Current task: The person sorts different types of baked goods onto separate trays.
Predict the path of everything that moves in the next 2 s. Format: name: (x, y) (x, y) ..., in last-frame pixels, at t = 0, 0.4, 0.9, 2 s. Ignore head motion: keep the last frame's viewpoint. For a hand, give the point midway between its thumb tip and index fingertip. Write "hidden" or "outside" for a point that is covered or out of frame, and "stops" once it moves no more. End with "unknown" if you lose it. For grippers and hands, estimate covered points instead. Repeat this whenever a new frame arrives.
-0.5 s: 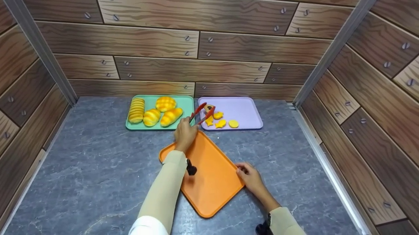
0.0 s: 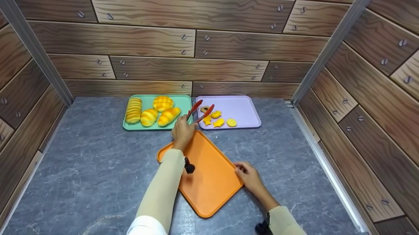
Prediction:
red-tipped metal tongs: (198, 114) (193, 116) (181, 130) (129, 154)
left hand: (199, 122) (194, 125) (184, 139) (134, 166)

